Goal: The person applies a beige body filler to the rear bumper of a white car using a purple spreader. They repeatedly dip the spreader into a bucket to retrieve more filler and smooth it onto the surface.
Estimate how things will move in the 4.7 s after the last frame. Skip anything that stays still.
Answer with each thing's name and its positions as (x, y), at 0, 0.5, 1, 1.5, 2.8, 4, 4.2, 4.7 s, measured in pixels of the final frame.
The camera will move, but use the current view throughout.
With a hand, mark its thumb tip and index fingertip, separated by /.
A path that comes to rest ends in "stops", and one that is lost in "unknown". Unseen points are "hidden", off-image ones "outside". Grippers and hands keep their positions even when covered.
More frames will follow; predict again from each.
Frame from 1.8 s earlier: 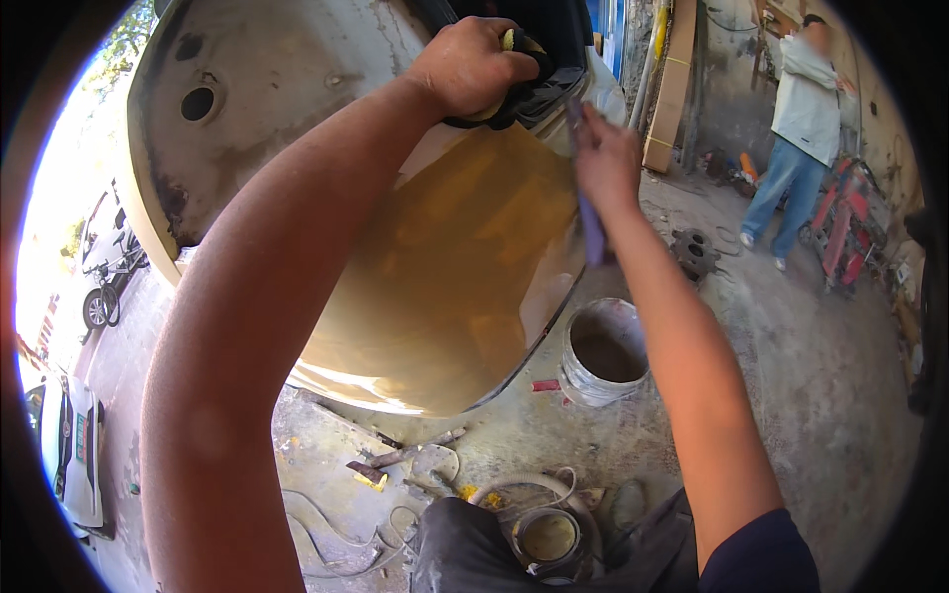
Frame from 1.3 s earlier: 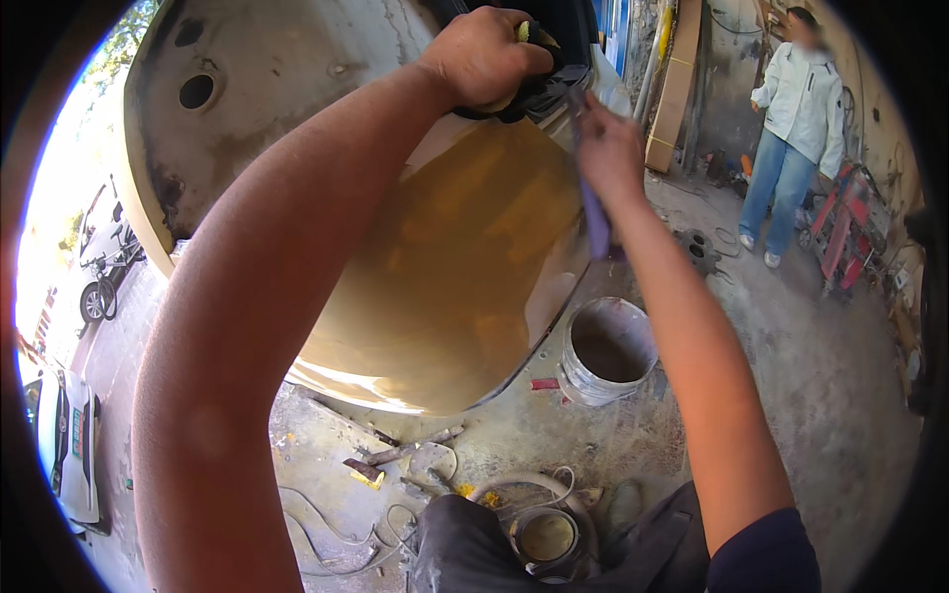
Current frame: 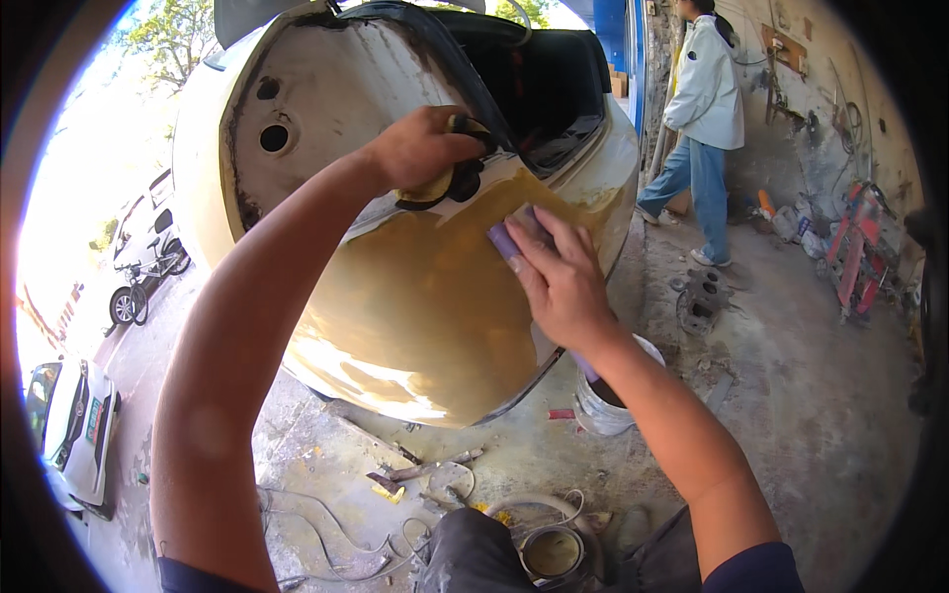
long purple sanding block: (546, 299) (543, 222) (531, 273) (550, 238) (512, 289) (545, 273) (523, 298) (572, 248)
yellow and black cloth: (457, 163) (454, 162) (451, 165) (455, 159) (439, 163) (497, 169) (493, 168) (467, 163)
left hand: (482, 147)/(476, 144) (471, 150)/(462, 146) (462, 150)/(455, 147) (467, 148)/(457, 145) (453, 153)/(444, 145) (508, 169)/(505, 149) (504, 161)/(503, 148) (480, 162)/(472, 137)
right hand: (522, 257)/(510, 224) (533, 181)/(520, 152) (517, 221)/(502, 190) (531, 196)/(518, 166) (501, 233)/(488, 200) (539, 218)/(538, 191) (506, 246)/(504, 207) (554, 192)/(553, 173)

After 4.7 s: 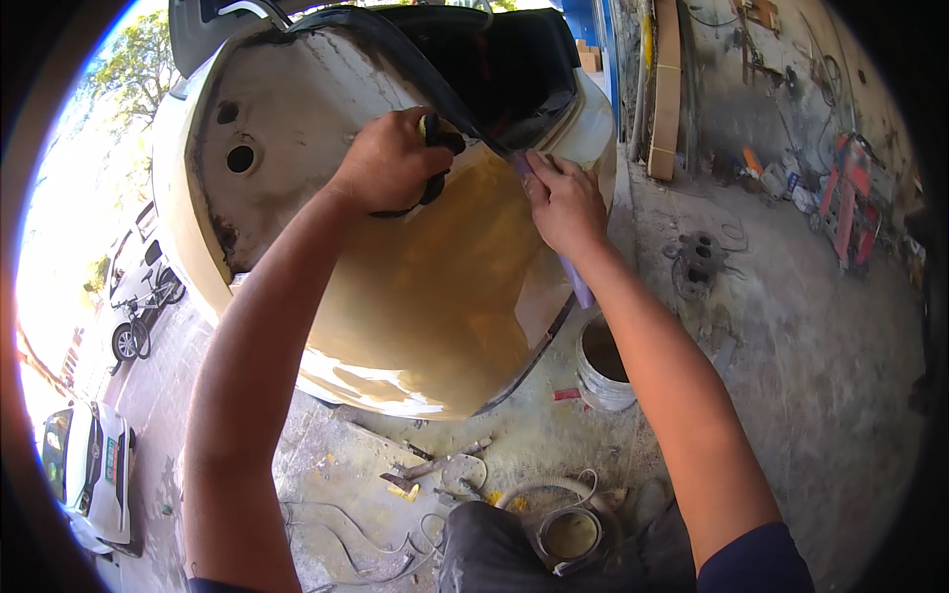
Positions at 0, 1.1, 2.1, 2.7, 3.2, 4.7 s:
long purple sanding block: (553, 228) (527, 269) (537, 273) (554, 272) (571, 227) (532, 263)
right hand: (529, 174)/(526, 155) (505, 223)/(498, 187) (524, 224)/(515, 192) (540, 224)/(534, 198) (556, 177)/(558, 153) (510, 210)/(508, 185)

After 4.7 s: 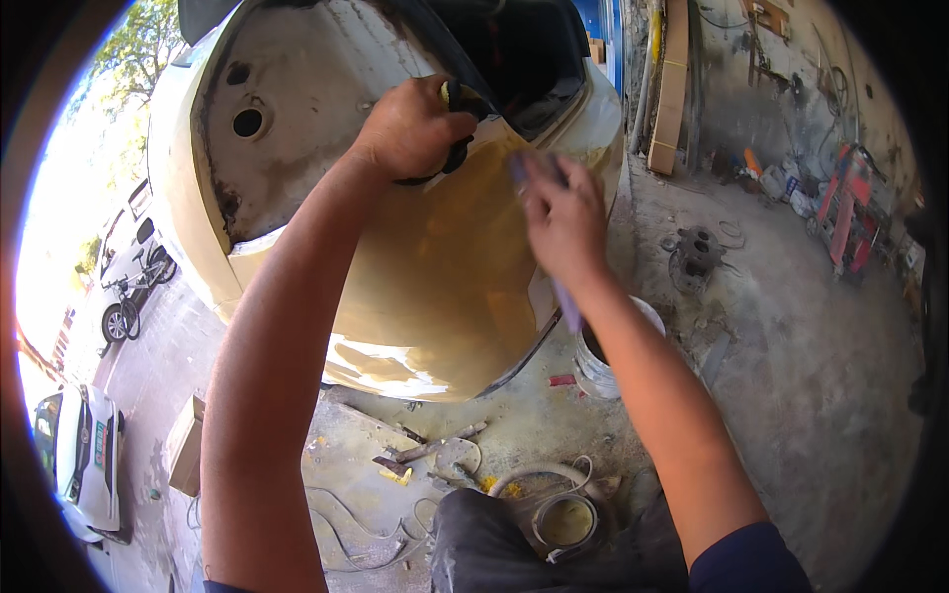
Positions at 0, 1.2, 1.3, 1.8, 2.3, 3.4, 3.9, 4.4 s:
long purple sanding block: (546, 245) (512, 302) (536, 246) (510, 304) (537, 246) (698, 338) (712, 344) (696, 342)
yellow and black cloth: (457, 125) (457, 127) (461, 120) (457, 127) (466, 117) (600, 392) (567, 394) (525, 476)
white plastic bucket: (617, 347) (617, 347) (617, 347) (617, 347) (617, 347) (614, 339) (610, 349) (566, 423)
left hand: (471, 122)/(455, 106) (470, 122)/(454, 104) (476, 120)/(460, 102) (468, 122)/(451, 105) (474, 122)/(457, 104) (597, 399)/(617, 362) (594, 389)/(594, 383) (532, 475)/(530, 472)
right hand: (526, 190)/(525, 165) (493, 249)/(493, 213) (510, 185)/(514, 157) (490, 252)/(492, 214) (514, 188)/(520, 157) (707, 289)/(709, 275) (717, 294)/(718, 281) (695, 291)/(694, 282)

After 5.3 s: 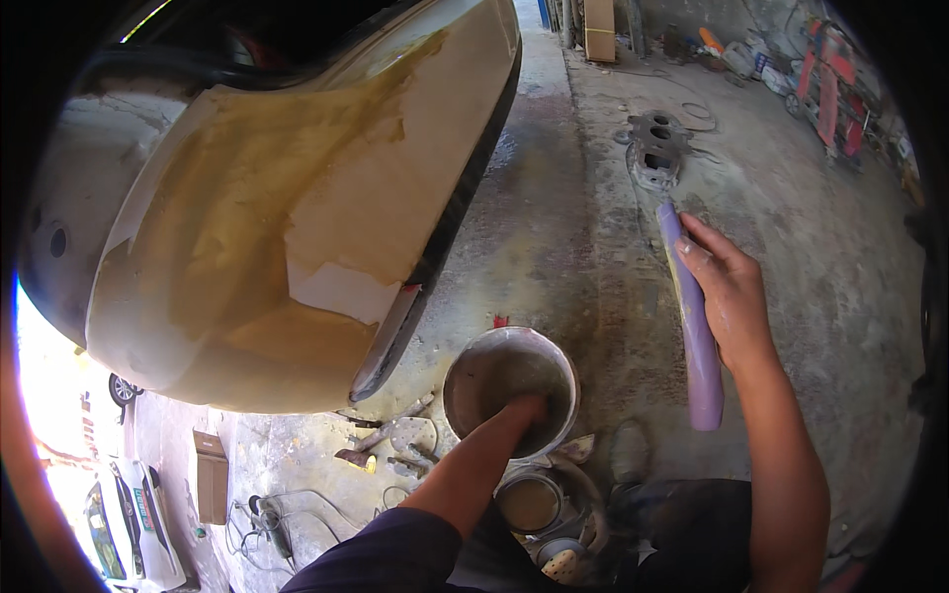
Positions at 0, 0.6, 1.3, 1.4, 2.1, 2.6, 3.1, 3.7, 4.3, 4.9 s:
long purple sanding block: (694, 316) (635, 302) (290, 234) (296, 227) (254, 185) (216, 282) (260, 182) (283, 183) (258, 229) (246, 287)
yellow and black cloth: (489, 430) (507, 405) (183, 121) (192, 116) (170, 67) (178, 71) (180, 64) (175, 59) (170, 75) (183, 82)
left hand: (547, 423)/(546, 399) (488, 429)/(504, 378) (166, 142)/(146, 93) (181, 138)/(158, 98) (160, 86)/(128, 63) (157, 87)/(137, 82) (158, 84)/(140, 76) (152, 84)/(132, 69) (146, 99)/(128, 74) (160, 107)/(142, 79)
right hand: (680, 240)/(680, 218) (609, 229)/(602, 195) (230, 183)/(209, 145) (239, 179)/(219, 140) (208, 154)/(199, 116) (174, 262)/(155, 227) (205, 124)/(198, 96) (229, 124)/(220, 96) (216, 190)/(199, 153) (213, 251)/(181, 212)

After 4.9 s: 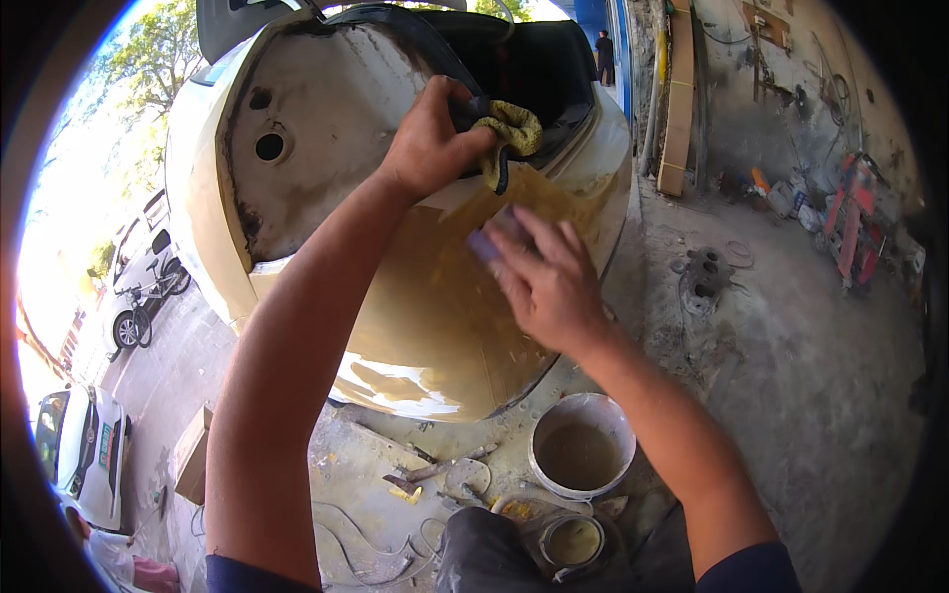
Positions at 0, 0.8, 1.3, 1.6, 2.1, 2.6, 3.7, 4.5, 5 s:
long purple sanding block: (529, 296) (581, 251) (521, 292) (530, 286) (575, 252) (518, 328) (489, 351) (554, 306) (550, 303)
yellow and black cloth: (506, 133) (522, 136) (505, 139) (506, 140) (517, 142) (501, 149) (502, 169) (519, 166) (513, 163)
left hand: (486, 138)/(458, 96) (507, 139)/(480, 97) (482, 139)/(460, 100) (489, 139)/(461, 100) (501, 139)/(476, 96) (488, 149)/(476, 106) (486, 180)/(501, 124) (498, 169)/(515, 119) (496, 160)/(508, 119)
right hand: (505, 263)/(493, 225) (561, 198)/(560, 176) (492, 250)/(487, 221) (510, 238)/(501, 208) (547, 198)/(546, 176) (503, 285)/(497, 251) (461, 325)/(458, 290) (535, 252)/(543, 221) (532, 249)/(542, 221)

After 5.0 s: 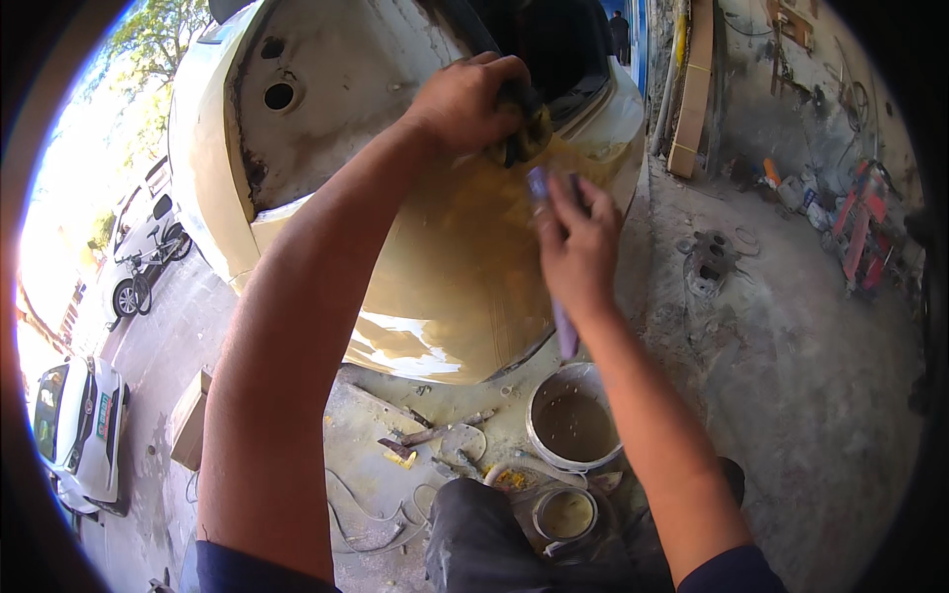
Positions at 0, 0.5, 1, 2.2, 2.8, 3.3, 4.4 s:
long purple sanding block: (553, 264) (499, 326) (524, 290) (563, 255) (531, 314) (547, 253) (546, 288)
yellow and black cloth: (522, 123) (478, 137) (486, 144) stops
left hand: (505, 119)/(519, 80) (457, 135)/(485, 92) (476, 155)/(483, 102) (482, 148)/(493, 100) stops
right hand: (537, 209)/(548, 181) (478, 294)/(490, 252) (526, 247)/(550, 213) (566, 220)/(586, 192) (548, 259)/(574, 233) (561, 206)/(582, 177) (565, 243)/(583, 212)

